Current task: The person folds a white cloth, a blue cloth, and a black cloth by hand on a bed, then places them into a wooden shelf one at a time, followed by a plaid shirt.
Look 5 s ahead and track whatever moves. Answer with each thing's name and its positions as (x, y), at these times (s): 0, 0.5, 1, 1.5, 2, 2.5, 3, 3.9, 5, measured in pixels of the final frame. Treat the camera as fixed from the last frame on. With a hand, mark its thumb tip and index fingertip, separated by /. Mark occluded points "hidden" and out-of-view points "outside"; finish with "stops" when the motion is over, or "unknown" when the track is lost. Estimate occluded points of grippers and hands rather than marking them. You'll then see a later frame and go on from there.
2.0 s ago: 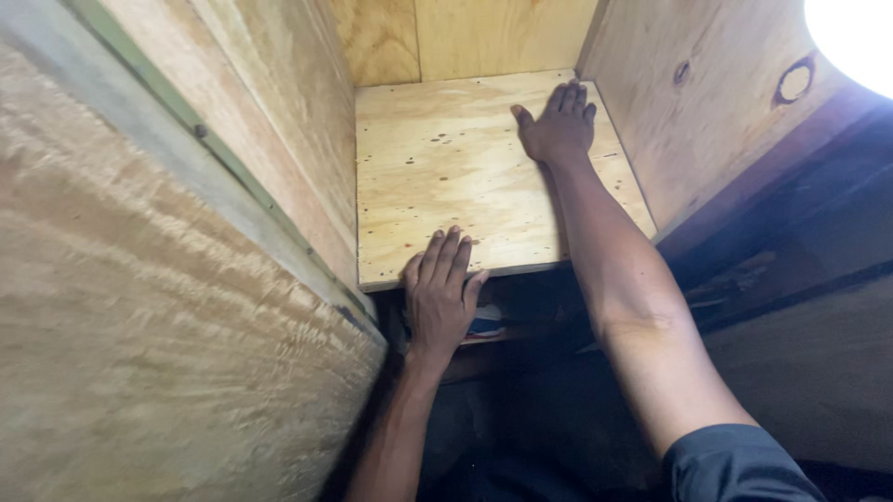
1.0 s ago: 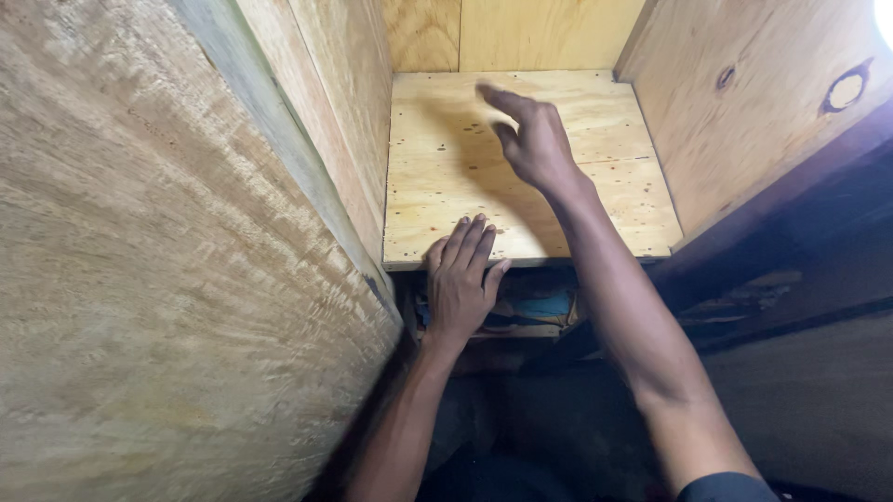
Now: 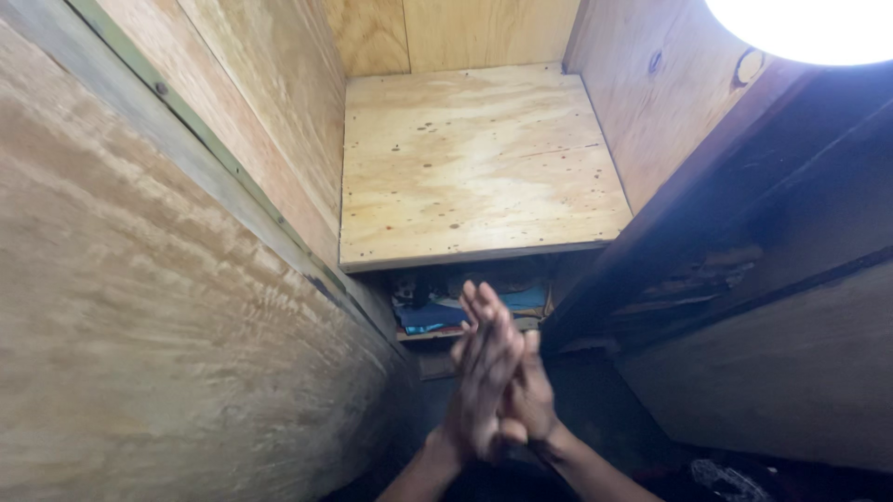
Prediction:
left hand: (514, 432)/(505, 340) (510, 410)/(488, 323) (468, 341)/(492, 304) (522, 374)/(512, 322) (583, 424)/(580, 397) outside outside (638, 497)/(647, 429) outside
right hand: (536, 335)/(488, 289) (504, 396)/(494, 313) (488, 396)/(466, 332) (519, 399)/(513, 332) (583, 441)/(611, 409) outside outside outside outside

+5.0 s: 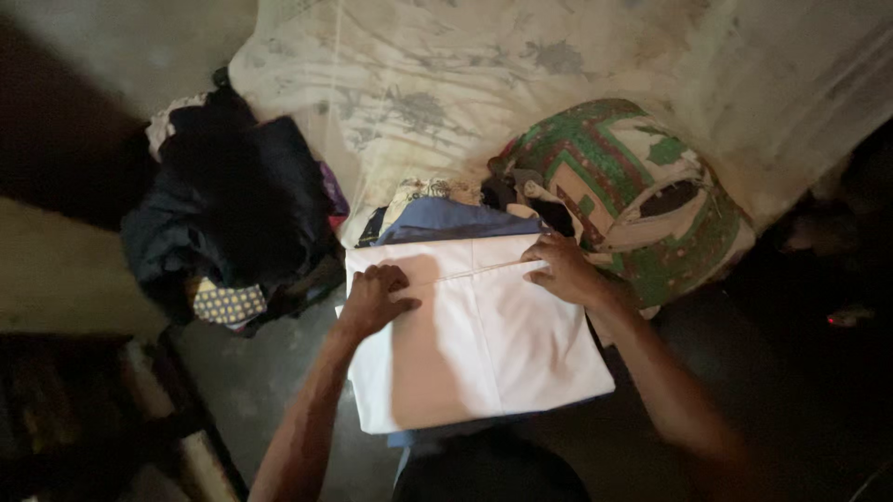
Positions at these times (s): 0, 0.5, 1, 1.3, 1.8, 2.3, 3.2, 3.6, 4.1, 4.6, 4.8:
white cloth: (477, 332) (486, 339) (483, 341) (484, 337) (482, 336) (491, 339) (487, 328) (477, 319) (485, 300) (485, 309) (480, 328)
left hand: (415, 302)/(404, 283) (396, 292)/(388, 277) (394, 281)/(390, 279) (395, 275)/(393, 272) (412, 290)/(397, 269) (414, 282)/(397, 269) (401, 419)/(415, 387) (411, 414)/(414, 387) (455, 273)/(445, 232) (393, 277)/(363, 264) (364, 284)/(332, 264)
right hand: (526, 280)/(525, 263) (551, 268)/(556, 256) (553, 256)/(554, 255) (550, 252)/(548, 240) (538, 276)/(541, 255) (559, 276)/(563, 258) (607, 367)/(596, 357) (593, 383)/(578, 363) (456, 271)/(451, 229) (510, 265)/(530, 233) (535, 256)/(566, 227)

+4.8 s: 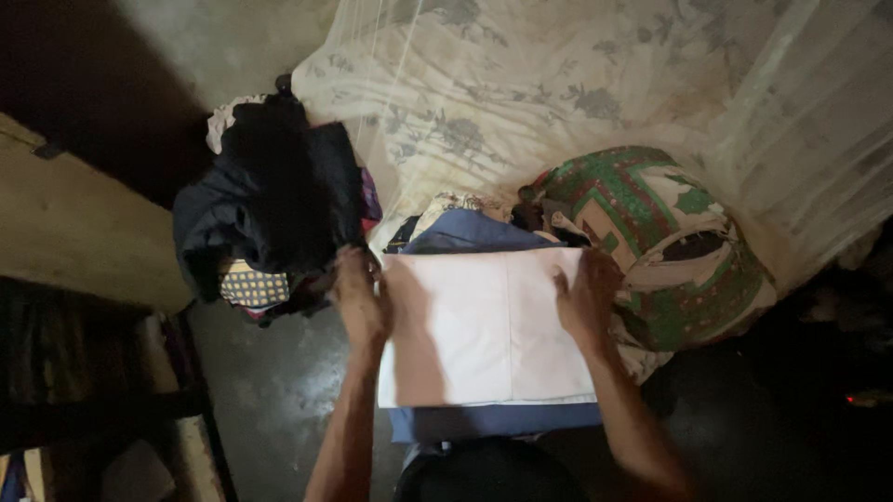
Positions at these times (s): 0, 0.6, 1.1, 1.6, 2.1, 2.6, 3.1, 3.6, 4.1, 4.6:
white cloth: (488, 329) (481, 319) (484, 314) (479, 327) (479, 331) (484, 326) (479, 279) (463, 319) (463, 320) (466, 335)
left hand: (382, 272)/(353, 249) (353, 296)/(335, 286) (388, 249)/(373, 231) (403, 276)/(393, 264) (400, 287)/(407, 259) (402, 281)/(408, 268) (376, 306)/(390, 283) (380, 394)/(376, 361) (348, 391)/(366, 380) (340, 337)/(363, 341)
right hand: (549, 267)/(583, 243) (577, 282)/(589, 268) (558, 264)/(559, 225) (549, 275)/(549, 248) (550, 290)/(547, 267) (565, 288)/(557, 267) (615, 306)/(596, 284) (574, 377)/(560, 348) (600, 362)/(569, 357) (572, 348)/(561, 338)

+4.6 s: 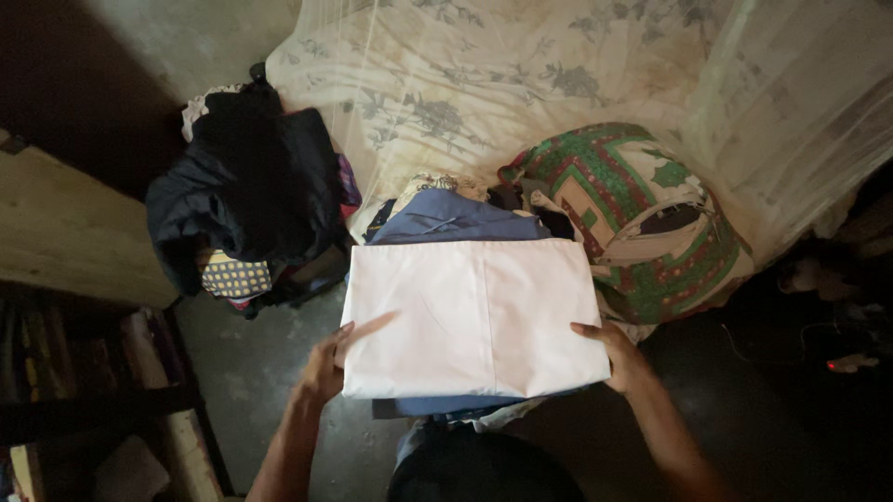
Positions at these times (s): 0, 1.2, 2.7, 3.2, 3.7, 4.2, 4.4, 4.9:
white cloth: (473, 319) (564, 300) outside outside outside outside outside outside
left hand: (350, 327)/(372, 330) (448, 303)/(459, 303) outside outside outside outside outside outside
right hand: (577, 325)/(565, 317) (668, 260)/(667, 249) (324, 417)/(300, 393) outside outside outside outside outside

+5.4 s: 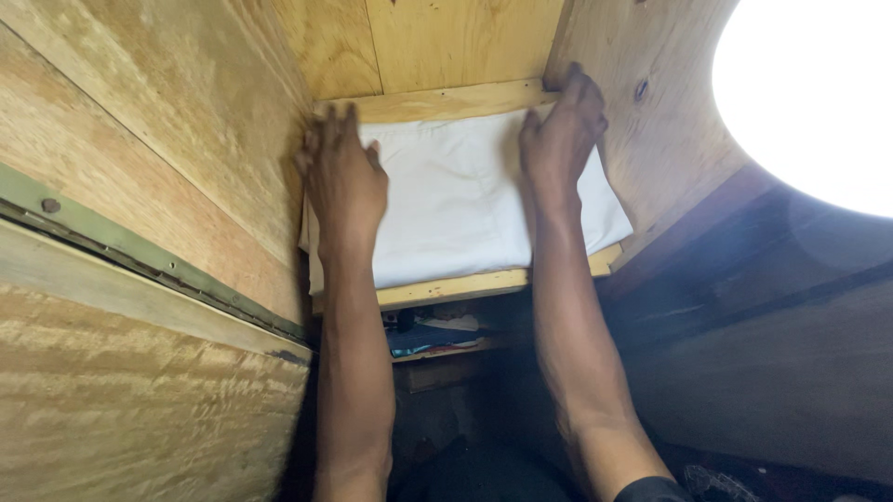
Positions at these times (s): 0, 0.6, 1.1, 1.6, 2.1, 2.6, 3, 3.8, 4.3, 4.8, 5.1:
left hand: (369, 143)/(342, 105) (411, 216)/(373, 185) (452, 307)/(440, 263) (393, 307)/(376, 265) (365, 306)/(351, 267) (415, 174)/(370, 138) (387, 155)/(342, 129) (377, 130)/(341, 97) (396, 308)/(408, 270) (356, 289)/(349, 251) (374, 303)/(381, 266)
right hand: (533, 116)/(566, 71) (498, 194)/(533, 161) (472, 290)/(482, 232) (485, 293)/(492, 244) (484, 299)/(498, 248) (489, 170)/(527, 141) (499, 147)/(544, 122) (503, 136)/(541, 111) (512, 308)/(488, 260) (546, 291)/(531, 241) (542, 286)/(523, 245)

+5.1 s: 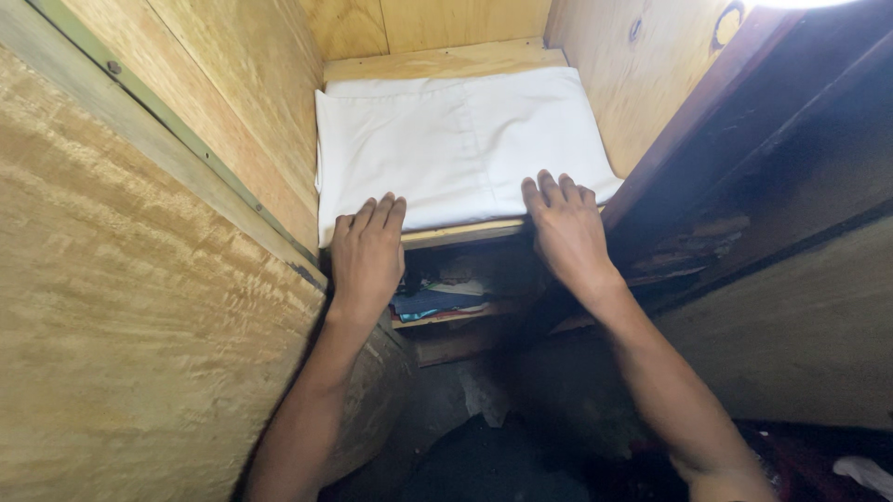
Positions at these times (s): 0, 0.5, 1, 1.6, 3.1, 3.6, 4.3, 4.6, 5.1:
white cloth: (462, 152) (458, 147) (454, 116) (452, 106) (458, 111) (458, 111) (458, 111) (458, 111) hidden
left hand: (391, 235)/(397, 200) (384, 220)/(387, 188) (388, 184)/(386, 159) (420, 170)/(387, 132) (446, 125)/(428, 97) (427, 160)/(370, 144) (532, 351)/(522, 299) (610, 453)/(618, 398) outside
right hand: (548, 221)/(530, 181) (535, 202)/(531, 167) (526, 166)/(526, 141) (519, 156)/(523, 125) (469, 145)/(487, 97) (494, 160)/(535, 121) (548, 353)/(572, 298) (637, 481)/(687, 443) outside

